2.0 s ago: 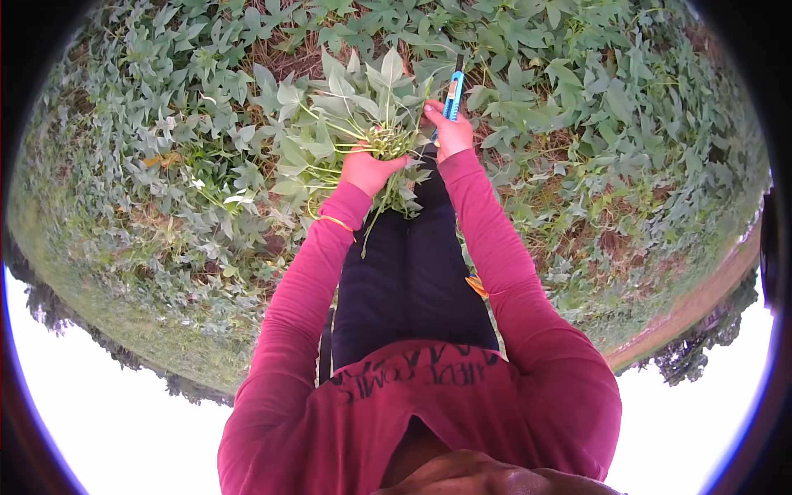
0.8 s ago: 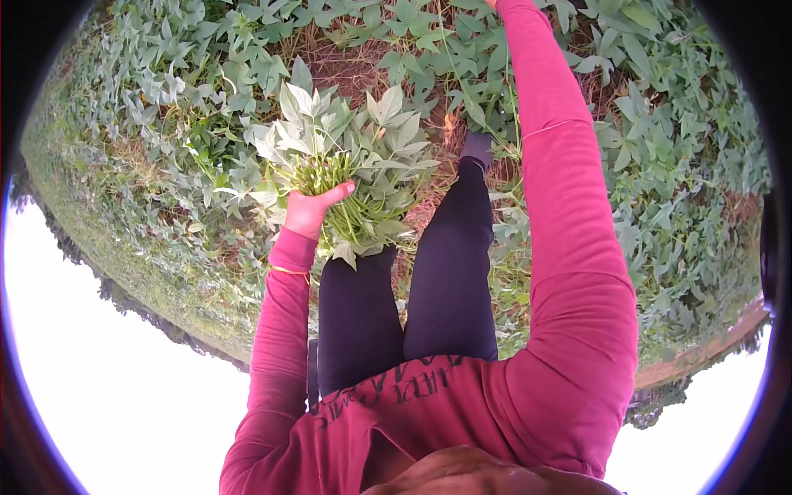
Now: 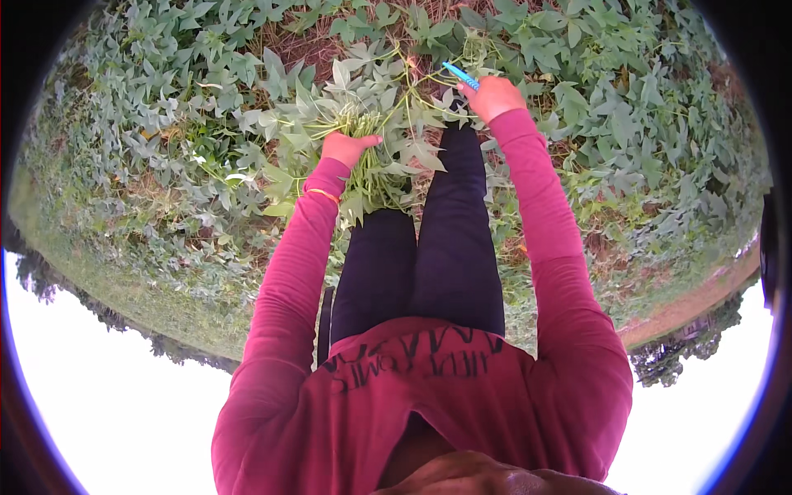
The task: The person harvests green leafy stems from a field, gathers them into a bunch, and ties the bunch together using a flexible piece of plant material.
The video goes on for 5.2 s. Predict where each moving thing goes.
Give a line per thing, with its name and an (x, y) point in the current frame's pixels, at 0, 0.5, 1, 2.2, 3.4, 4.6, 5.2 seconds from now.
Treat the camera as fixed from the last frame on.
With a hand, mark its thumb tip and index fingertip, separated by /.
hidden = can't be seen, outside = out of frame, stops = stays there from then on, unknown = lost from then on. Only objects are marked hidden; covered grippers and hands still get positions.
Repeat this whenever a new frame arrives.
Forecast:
large bunch of leafy green stems: (353, 134) (338, 158) (292, 173) (329, 142) (331, 124) (475, 63) (478, 65)
blue utility knife: (460, 75) (391, 88) (294, 175) (349, 145) (384, 66) (507, 102) (627, 90)
left hand: (380, 139)/(353, 145) (380, 170)/(362, 154) (290, 164)/(294, 153) (356, 132)/(335, 134) (346, 123)/(337, 105) (505, 81)/(470, 76) (503, 87)/(473, 74)
right hand: (456, 87)/(476, 95) (382, 100)/(401, 108) (297, 180)/(289, 162) (351, 157)/(353, 155) (372, 81)/(377, 78) (506, 111)/(509, 106) (614, 84)/(619, 80)

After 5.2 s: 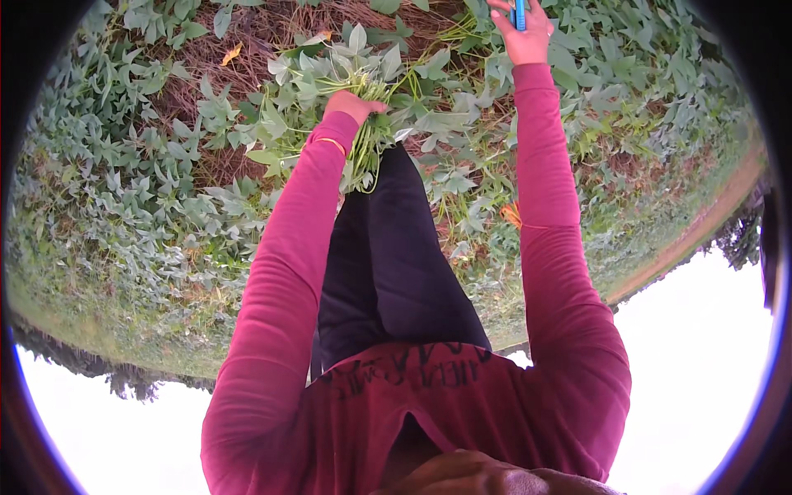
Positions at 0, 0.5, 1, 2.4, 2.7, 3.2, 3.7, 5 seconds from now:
large bunch of leafy green stems: (353, 101) (394, 97) (439, 117) (296, 112) (327, 78) (361, 58) (346, 56) (253, 204)
blue utility knife: (520, 12) (458, 148) (511, 122) hidden (419, 67) outside (438, 4) (286, 126)
left hand: (387, 107)/(356, 110) (436, 94)/(405, 90) (470, 124)/(439, 104) (313, 103)/(299, 91) (353, 61)/(325, 69) (386, 54)/(362, 58) (381, 53)/(357, 58) (244, 187)/(245, 172)
right hand: (499, 17)/(504, 7) (471, 141)/(473, 127) (511, 124)/(511, 138) outside (428, 75)/(422, 61) (460, 7)/(476, 14) (444, 11)/(452, 11) (278, 172)/(276, 158)

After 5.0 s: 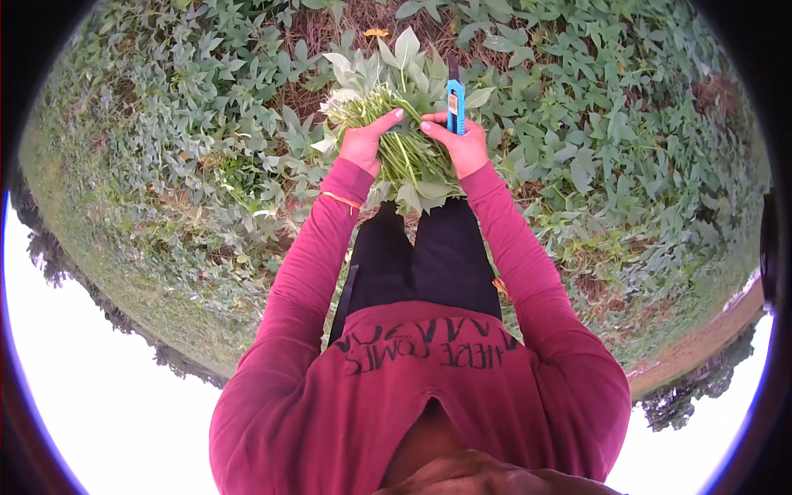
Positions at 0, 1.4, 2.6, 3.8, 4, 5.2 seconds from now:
large bunch of leafy green stems: (390, 130) (323, 363) (316, 327) (176, 286) (179, 284) (184, 322)
blue utility knife: (455, 105) (321, 289) hidden (268, 198) (315, 192) (310, 181)
left hand: (401, 114)/(399, 109) (312, 362)/(313, 355) (315, 320)/(320, 317) (173, 287)/(172, 280) (177, 285)/(175, 277) (180, 322)/(178, 314)
right hand: (429, 124)/(430, 116) (314, 358)/(312, 353) (156, 433)/(151, 428) (229, 247)/(237, 242) (266, 238)/(278, 232) (183, 325)/(179, 318)

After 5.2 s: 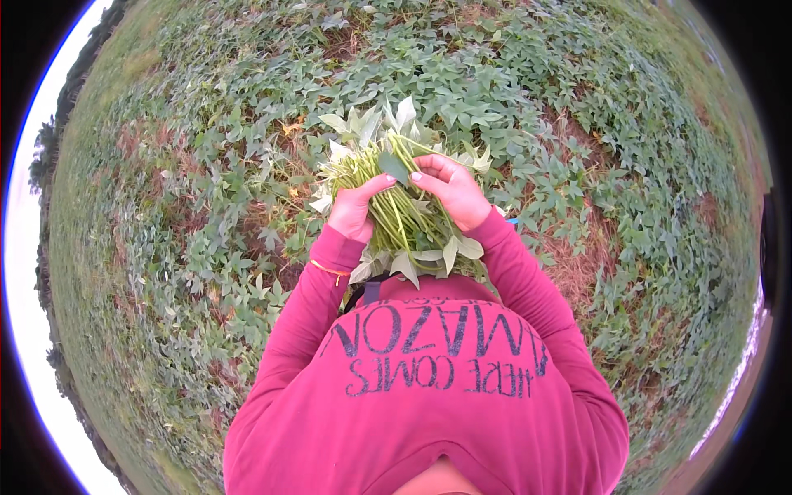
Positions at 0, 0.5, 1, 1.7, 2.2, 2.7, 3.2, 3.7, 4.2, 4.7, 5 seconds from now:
large bunch of leafy green stems: (390, 188) (368, 190) (363, 192) (365, 189) (370, 194) (324, 191) (400, 108) (433, 155) (436, 152) stops
smaller bunch of cut leafy stems: (443, 188) (443, 188) (443, 188) (443, 188) (443, 188) (443, 188) (443, 188) (443, 188) (443, 188) (457, 192) (459, 192)
left hand: (386, 177)/(393, 168) (374, 180)/(369, 168) (364, 179)/(364, 170) (369, 188)/(372, 180) (376, 194)/(376, 183) (319, 174)/(310, 167) (417, 137)/(418, 128) (444, 182)/(453, 176) (446, 177)/(457, 169) (457, 172)/(447, 163) (454, 171)/(449, 164)
right hand: (414, 177)/(409, 164) (390, 190)/(391, 180) (380, 179)/(387, 173) (360, 214)/(383, 183) (368, 204)/(377, 189) (441, 206)/(435, 203) (420, 209)/(422, 204) (427, 215)/(429, 212) (440, 210)/(439, 205) (438, 202)/(440, 202) (432, 201)/(436, 207)

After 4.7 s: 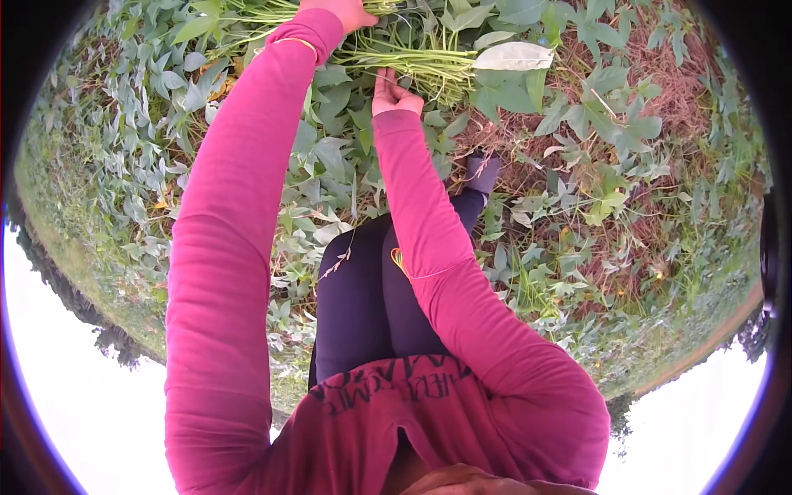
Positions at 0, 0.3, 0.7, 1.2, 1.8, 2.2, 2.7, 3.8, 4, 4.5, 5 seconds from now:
large bunch of leafy green stems: (297, 15) (303, 13) (298, 21) (299, 23) (318, 266) (274, 466) (315, 494) (287, 440) (305, 467) (285, 475) (302, 489)
smaller bunch of cut leafy stems: (415, 62) (418, 61) (428, 36) (431, 37) outside hidden outside hidden outside hidden hidden
left hand: (376, 21)/(341, 24) (372, 22)/(350, 17) (360, 9)/(355, 15) (368, 17)/(366, 4) (315, 259)/(327, 226) (259, 432)/(241, 397) (288, 473)/(268, 452) (267, 448)/(263, 422) (278, 479)/(262, 451) (240, 480)/(234, 464) outside/(241, 477)
right hand: (397, 84)/(401, 74) (386, 96)/(401, 88) (393, 88)/(434, 70) (424, 72)/(433, 62) (366, 390)/(342, 374) outside outside unknown

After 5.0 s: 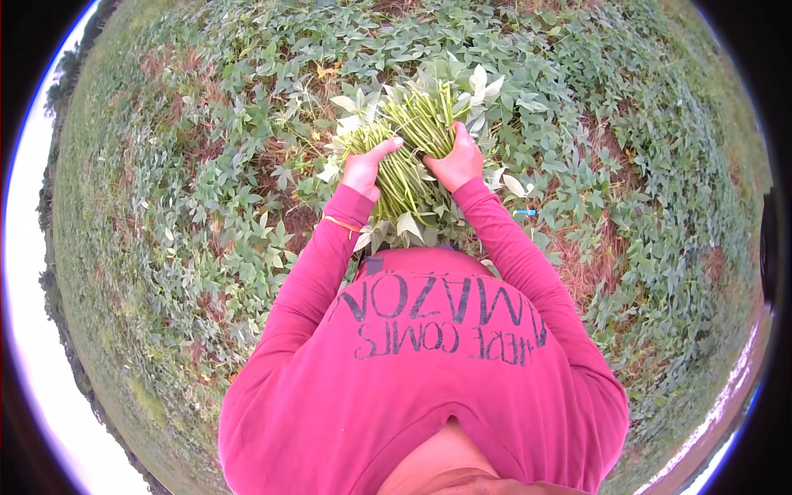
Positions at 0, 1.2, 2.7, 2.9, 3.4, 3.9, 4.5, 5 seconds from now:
large bunch of leafy green stems: (386, 173) (440, 157) (431, 210) (435, 209) (454, 204) (460, 204) (463, 177) (426, 195)
smaller bunch of cut leafy stems: (433, 126) (489, 172) (465, 197) (469, 197) (486, 193) (497, 194) (491, 159) (448, 176)
left hand: (398, 142)/(396, 135) (475, 153)/(450, 117) (391, 231)/(413, 202) (390, 194)/(422, 190) (418, 203)/(428, 197) (350, 155)/(354, 160) (452, 190)/(454, 168) (376, 222)/(372, 211)
right hand: (430, 156)/(452, 127) (490, 186)/(483, 166) (468, 208)/(457, 195) (473, 206)/(462, 194) (485, 205)/(476, 194) (502, 192)/(492, 194) (484, 152)/(475, 154) (437, 165)/(432, 175)

